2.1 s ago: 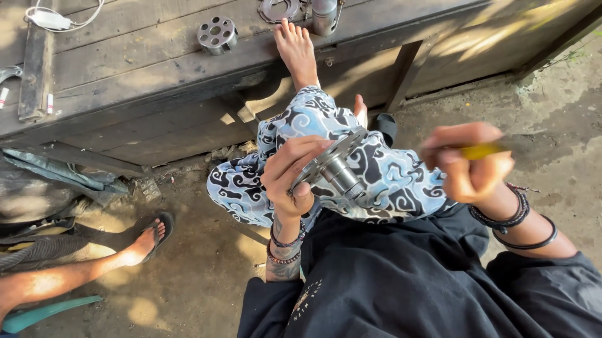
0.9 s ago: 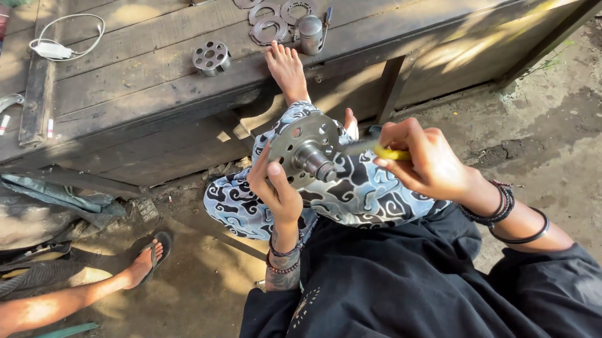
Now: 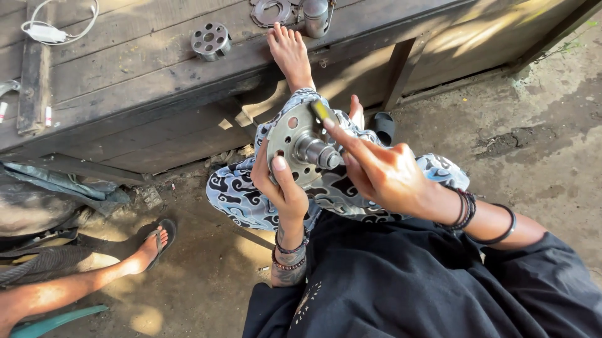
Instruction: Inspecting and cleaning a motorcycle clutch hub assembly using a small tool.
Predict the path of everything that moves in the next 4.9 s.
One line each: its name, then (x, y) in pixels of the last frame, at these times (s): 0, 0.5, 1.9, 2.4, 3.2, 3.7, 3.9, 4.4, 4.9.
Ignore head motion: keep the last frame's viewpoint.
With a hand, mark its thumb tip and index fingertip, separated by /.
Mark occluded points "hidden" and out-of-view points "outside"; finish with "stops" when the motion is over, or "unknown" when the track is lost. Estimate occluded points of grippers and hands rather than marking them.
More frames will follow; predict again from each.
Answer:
metal clutch hub disc with shaft: (305, 146) (298, 153) (338, 154) (338, 159) (390, 162) (392, 162) (393, 161) (385, 162) (382, 170)
small yellow-handled wire brush: (350, 141) (356, 166) (392, 126) (397, 127) (438, 141) (442, 141) (443, 141) (431, 144) (432, 157)
left hand: (274, 157)/(278, 127) (264, 173)/(259, 148) (318, 165)/(291, 132) (325, 174)/(307, 162) (348, 192)/(339, 173) (346, 185)/(337, 176) (351, 189)/(339, 171) (362, 190)/(339, 161) (348, 205)/(341, 176)
right hand: (350, 155)/(327, 127) (363, 177)/(337, 151) (368, 122)/(377, 132) (393, 130)/(365, 129) (418, 150)/(405, 139) (428, 155)/(406, 134) (425, 158)/(406, 136) (415, 158)/(392, 135) (413, 173)/(394, 144)

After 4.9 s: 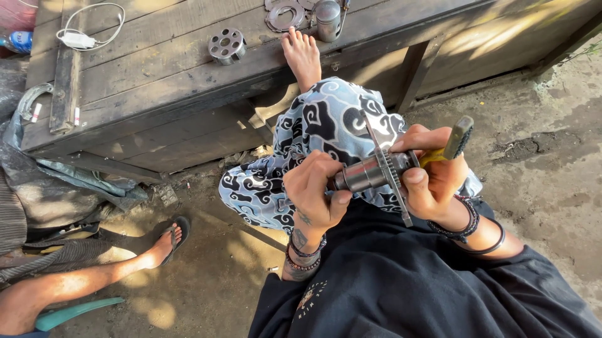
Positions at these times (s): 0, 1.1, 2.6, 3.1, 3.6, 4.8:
metal clutch hub disc with shaft: (386, 169) (372, 163) (347, 161) (377, 169) (378, 170) (342, 137)
small yellow-handled wire brush: (435, 156) (403, 144) (442, 119) (449, 113) (452, 104) (411, 166)
left hand: (350, 202)/(345, 174) (348, 199)/(329, 173) (361, 215)/(337, 191) (372, 224)/(351, 99) (366, 227)/(365, 100) (381, 170)/(324, 133)
right hand: (415, 172)/(399, 144) (399, 152)/(374, 151) (446, 108)/(399, 101) (412, 153)/(418, 139) (418, 154)/(417, 148) (379, 177)/(385, 166)

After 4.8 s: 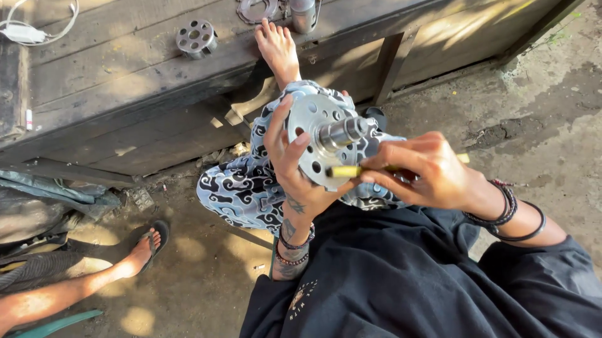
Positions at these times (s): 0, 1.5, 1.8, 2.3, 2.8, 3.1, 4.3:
metal clutch hub disc with shaft: (325, 140) (313, 145) (313, 149) (318, 149) (311, 146) (316, 147) (309, 145)
small yellow-handled wire brush: (395, 166) (379, 174) (371, 191) (363, 181) (366, 188) (363, 184) (378, 169)
left hand: (366, 172)/(307, 138) (361, 132)/(294, 159) (348, 175)/(277, 165) (350, 163)/(274, 161) (343, 176)/(283, 157) (342, 174)/(292, 157) (360, 178)/(277, 142)
right hand: (364, 179)/(370, 167) (343, 182)/(349, 179) (338, 194)/(343, 191) (335, 177)/(340, 176) (349, 183)/(349, 182) (344, 179)/(344, 179) (344, 186)/(350, 180)

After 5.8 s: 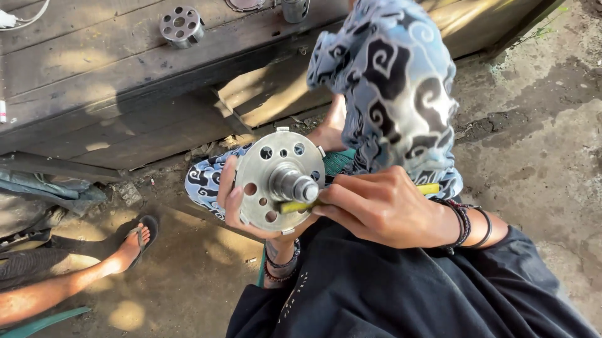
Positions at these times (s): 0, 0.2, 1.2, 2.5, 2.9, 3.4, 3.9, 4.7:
metal clutch hub disc with shaft: (281, 180) (289, 174) (294, 174) (287, 166) (285, 165) (281, 163) (293, 163) (315, 189)
small yellow-handled wire brush: (359, 198) (359, 201) (356, 195) (353, 185) (359, 186) (354, 190) (384, 170) (392, 153)
left hand: (300, 199)/(238, 195) (329, 205)/(250, 175) (324, 181)/(254, 164) (323, 165)/(248, 157) (297, 157)/(239, 158) (300, 153)/(237, 155) (334, 156)/(242, 146) (357, 218)/(281, 165)
right hand: (316, 212)/(329, 204) (319, 210)/(331, 202) (318, 202)/(328, 205) (316, 188)/(329, 193) (322, 190)/(330, 193) (317, 197)/(326, 197) (348, 187)/(347, 177) (356, 162)/(359, 160)

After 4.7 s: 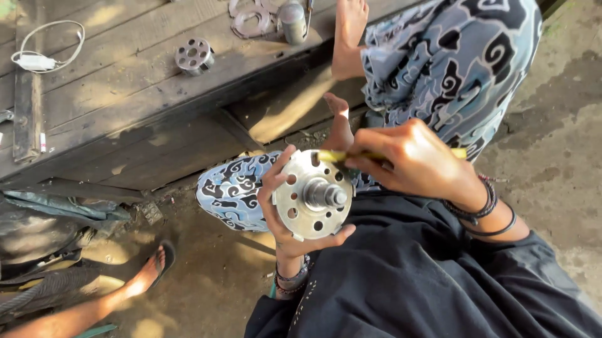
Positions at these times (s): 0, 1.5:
small yellow-handled wire brush: (388, 156) (375, 165)
left hand: (357, 220)/(281, 172) (364, 218)/(293, 163)

